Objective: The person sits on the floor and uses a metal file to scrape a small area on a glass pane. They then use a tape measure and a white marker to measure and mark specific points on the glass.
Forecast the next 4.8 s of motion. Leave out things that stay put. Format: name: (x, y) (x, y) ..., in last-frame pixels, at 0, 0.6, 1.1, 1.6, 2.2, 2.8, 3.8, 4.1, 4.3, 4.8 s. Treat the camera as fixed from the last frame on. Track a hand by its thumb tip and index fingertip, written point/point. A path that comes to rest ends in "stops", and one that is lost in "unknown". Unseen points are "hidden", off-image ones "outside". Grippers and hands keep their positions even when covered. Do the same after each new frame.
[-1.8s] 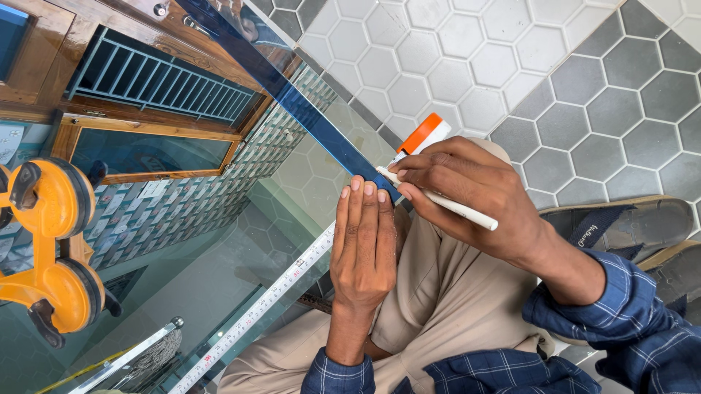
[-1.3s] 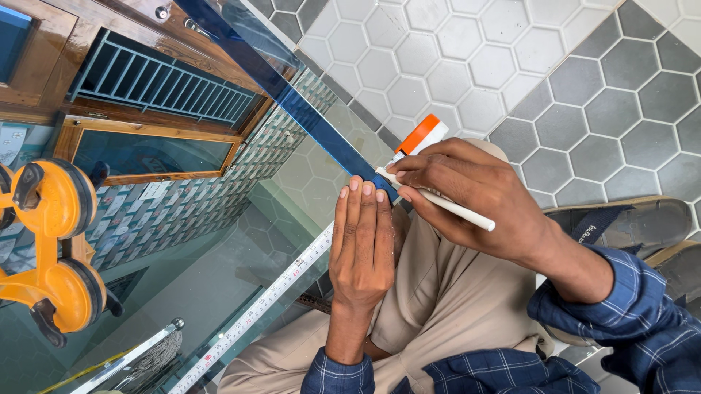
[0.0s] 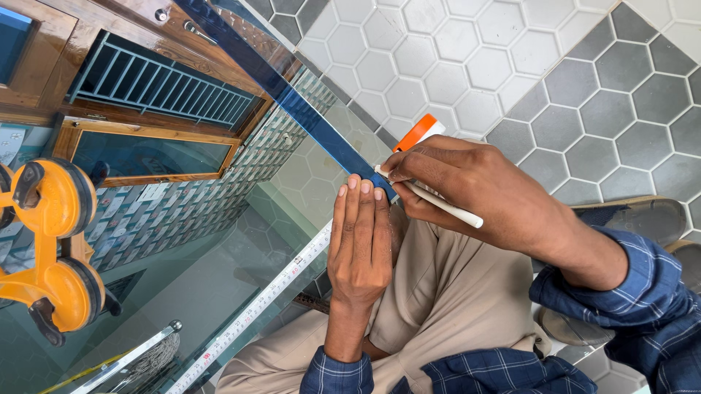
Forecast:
white marker: (432, 198) (435, 189) (473, 165) (472, 168) (469, 165) (463, 161) (451, 171) (447, 175) (446, 175) (469, 182)
orange and white tape measure: (419, 134) (420, 133) (421, 131) (421, 138) (410, 149) (403, 151) (406, 150) (405, 149) (407, 148) (415, 153)
blue plastic ruler: (289, 101) (291, 100) (285, 92) (290, 88) (282, 91) (275, 91) (280, 94) (278, 96) (279, 97) (288, 101)
right hand: (401, 200)/(393, 172) (404, 193)/(399, 167) (443, 160)/(435, 140) (442, 166)/(434, 141) (435, 166)/(426, 143) (431, 160)/(421, 140) (420, 170)/(411, 154) (415, 171)/(406, 157) (417, 174)/(406, 160) (441, 172)/(426, 154)

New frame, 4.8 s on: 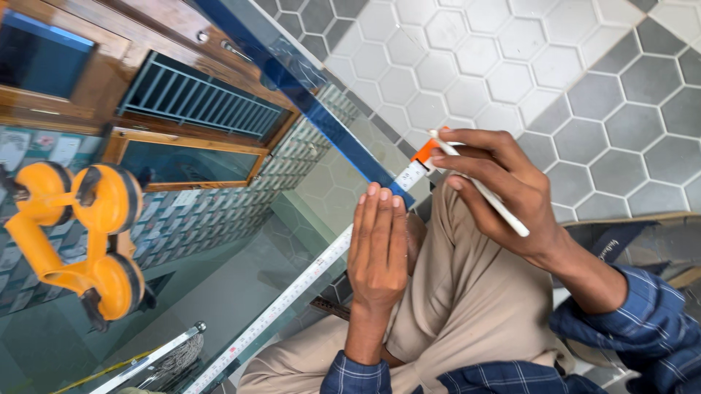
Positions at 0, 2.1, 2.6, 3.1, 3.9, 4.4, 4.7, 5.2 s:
white marker: (480, 184) hidden hidden (550, 239) (513, 219) (511, 219) (514, 211) (512, 208)
orange and white tape measure: (429, 151) (307, 208) stops
blue plastic ruler: (307, 104) hidden hidden (303, 199) stops
left hand: (398, 216)/(398, 195) (458, 257)/(450, 237) (460, 245)/(461, 232) (436, 270)/(434, 256) (425, 252)/(390, 244) (425, 263)/(412, 255) (381, 266)/(376, 266) (390, 248)/(370, 229)

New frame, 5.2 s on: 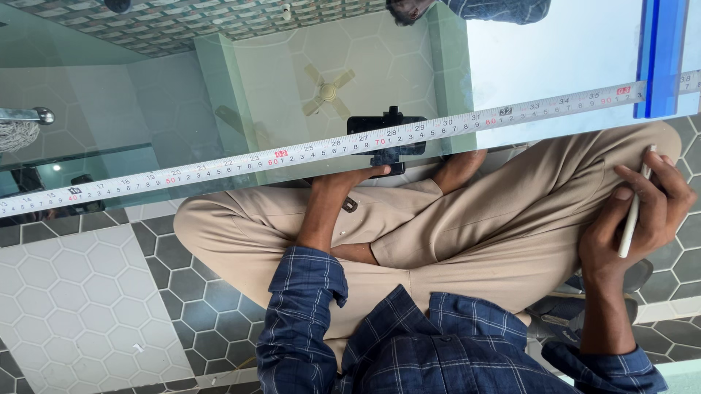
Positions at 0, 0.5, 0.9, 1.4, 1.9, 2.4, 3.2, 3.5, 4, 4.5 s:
left hand: (392, 170)/(374, 140) (394, 162)/(380, 124) (385, 169)/(367, 145) (378, 170)/(364, 154) (377, 168)/(361, 147) stops

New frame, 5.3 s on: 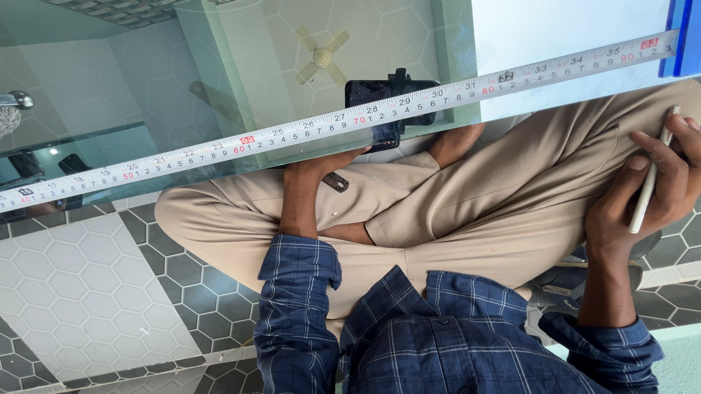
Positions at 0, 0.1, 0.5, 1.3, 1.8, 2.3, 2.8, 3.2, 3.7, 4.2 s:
white marker: (653, 172) (653, 172) (653, 171) (653, 170) (638, 169) (633, 167) (629, 165) (643, 170) (646, 161) (645, 178)
left hand: (368, 147)/(354, 124) (368, 146)/(354, 122) (368, 146)/(355, 121) (368, 145)/(357, 123) (365, 146)/(350, 129) (359, 149)/(339, 129) (364, 146)/(347, 127) (364, 142)/(350, 122) (363, 142)/(351, 122) (358, 153)/(339, 147)

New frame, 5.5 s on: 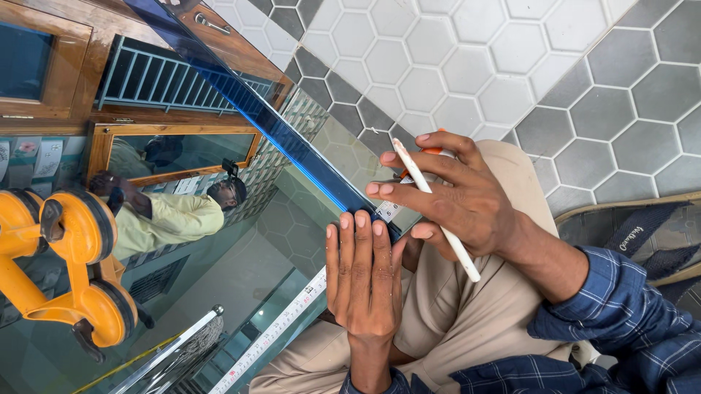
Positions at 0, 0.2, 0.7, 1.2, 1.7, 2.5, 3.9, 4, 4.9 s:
white marker: (436, 210) (431, 211) (447, 178) (429, 182) (411, 156) (411, 138) (504, 191) (494, 196) (474, 199)
orange and white tape measure: (423, 162) (418, 161) (378, 203) (378, 203) (378, 203) (378, 203) (378, 203) (378, 203) (428, 131)
blue plastic ruler: (266, 118) (262, 120) (276, 114) (265, 115) (252, 122) (248, 122) (268, 91) (266, 89) (264, 88)
left hand: (401, 237)/(378, 221) (401, 236)/(377, 221) (412, 235)/(387, 217) (410, 236)/(385, 215) (401, 232)/(378, 213) (396, 228)/(377, 210) (399, 225)/(389, 202) (399, 224)/(388, 201) (398, 226)/(382, 204)
right hand: (411, 234)/(387, 194) (402, 238)/(383, 198) (425, 213)/(386, 187) (424, 222)/(363, 198) (400, 193)/(357, 178) (392, 164)/(341, 145) (462, 182)/(448, 165) (452, 184)/(439, 167) (415, 187)/(413, 174)

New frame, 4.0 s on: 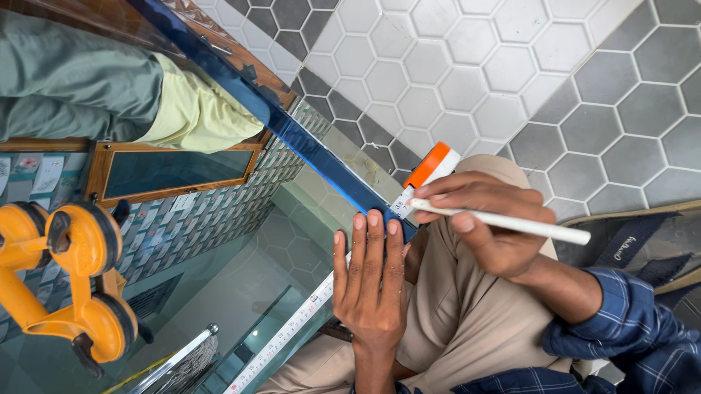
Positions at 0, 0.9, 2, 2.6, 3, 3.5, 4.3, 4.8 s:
white marker: (498, 220) (479, 222) (470, 218) (470, 217) (470, 216) (470, 218) (477, 210) (493, 209)
blue plastic ruler: (276, 118) (272, 118) (265, 113) (265, 109) (271, 108) stops
right hand: (457, 207)/(443, 190) (420, 210)/(418, 198) (416, 208)/(408, 196) (418, 205)/(406, 196) (420, 204)/(408, 195) (420, 204)/(409, 198) (432, 191)/(430, 175) (449, 189)/(453, 170)

